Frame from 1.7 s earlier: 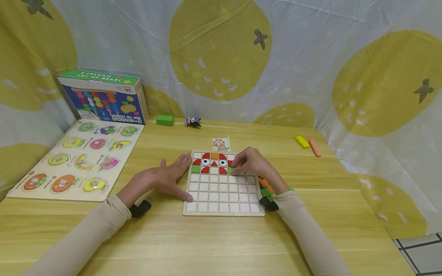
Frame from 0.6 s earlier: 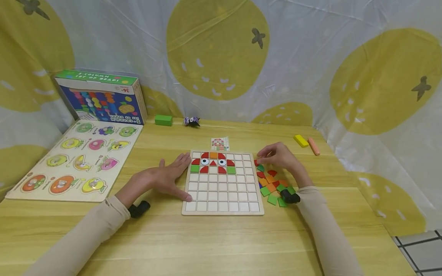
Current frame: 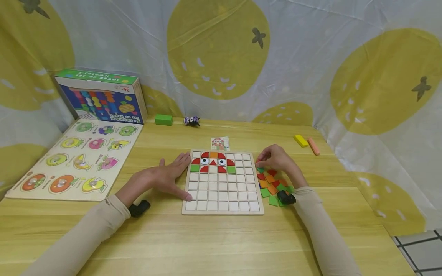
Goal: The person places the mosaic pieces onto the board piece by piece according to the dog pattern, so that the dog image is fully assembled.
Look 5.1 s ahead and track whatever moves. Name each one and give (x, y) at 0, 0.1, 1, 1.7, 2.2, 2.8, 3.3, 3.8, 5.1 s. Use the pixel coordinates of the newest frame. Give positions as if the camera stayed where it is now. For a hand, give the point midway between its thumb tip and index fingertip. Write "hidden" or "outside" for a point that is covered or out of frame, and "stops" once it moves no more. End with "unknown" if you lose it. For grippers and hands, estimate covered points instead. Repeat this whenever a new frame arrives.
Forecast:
red quarter-circle tile: (258, 163) (258, 163) (223, 167) (193, 176) stops
right hand: (254, 164) (254, 164) (220, 166) (191, 173) (191, 175) (225, 162) (259, 167) (269, 172) (270, 178)

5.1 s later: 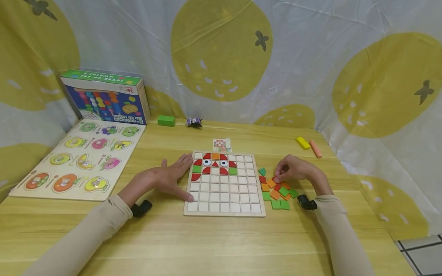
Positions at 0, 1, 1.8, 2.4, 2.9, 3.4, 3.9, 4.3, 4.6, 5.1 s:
red quarter-circle tile: (275, 179) (226, 177) (209, 177) stops
right hand: (272, 180) (223, 175) (204, 173) (197, 177) (202, 177) (243, 168) (267, 178) (267, 184) (268, 185) (267, 180)

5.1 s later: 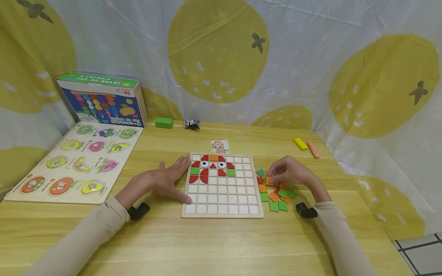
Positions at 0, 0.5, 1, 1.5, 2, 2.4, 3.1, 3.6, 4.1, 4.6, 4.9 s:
orange square tile: (269, 181) (249, 179) (226, 177) (214, 180) stops
right hand: (265, 181) (247, 176) (224, 175) (210, 177) (211, 178) (211, 178) (256, 176) (258, 181) (257, 183) (258, 177) (251, 175)

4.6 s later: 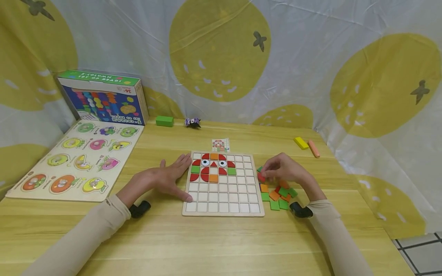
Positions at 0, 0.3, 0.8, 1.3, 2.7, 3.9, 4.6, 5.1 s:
red quarter-circle tile: (261, 177) (256, 175) (239, 175) (226, 177) stops
right hand: (258, 176) (252, 174) (234, 173) (220, 174) (217, 176) (219, 176) (222, 173) (265, 177)

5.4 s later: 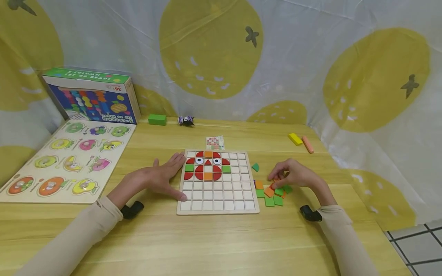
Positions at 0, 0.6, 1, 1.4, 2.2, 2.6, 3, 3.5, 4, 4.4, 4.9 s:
red quarter-circle tile: (273, 186) (273, 186) (272, 185) (272, 184) (260, 176) (239, 175) (231, 174) (227, 176) stops
green square tile: (269, 202) (269, 202) (258, 186) (256, 174) stops
green square tile: (260, 193) (260, 193) (256, 180) (255, 168) stops
orange square tile: (259, 185) (259, 185) (257, 172) (255, 161) stops
orange square tile: (269, 192) (269, 192) (264, 178) (262, 165) stops
teal triangular tile: (256, 167) (256, 167) (256, 166) (258, 157) stops
right hand: (267, 184) (279, 194) (262, 194) (267, 181) (254, 176) (233, 174) (225, 175) (222, 175) (221, 178) (222, 177) (255, 166)

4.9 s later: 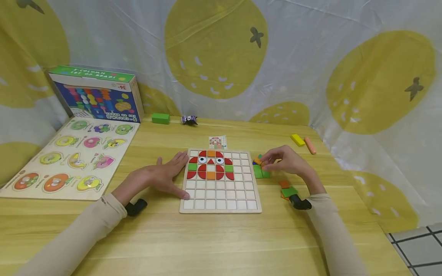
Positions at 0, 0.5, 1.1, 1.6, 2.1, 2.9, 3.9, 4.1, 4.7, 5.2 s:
green square tile: (267, 174) (267, 174) (265, 172) (241, 175) (214, 182) (211, 184) stops
right hand: (258, 167) (263, 175) (263, 171) (239, 172) (211, 180) (207, 183) (261, 165) (262, 165) (261, 168) (263, 163)

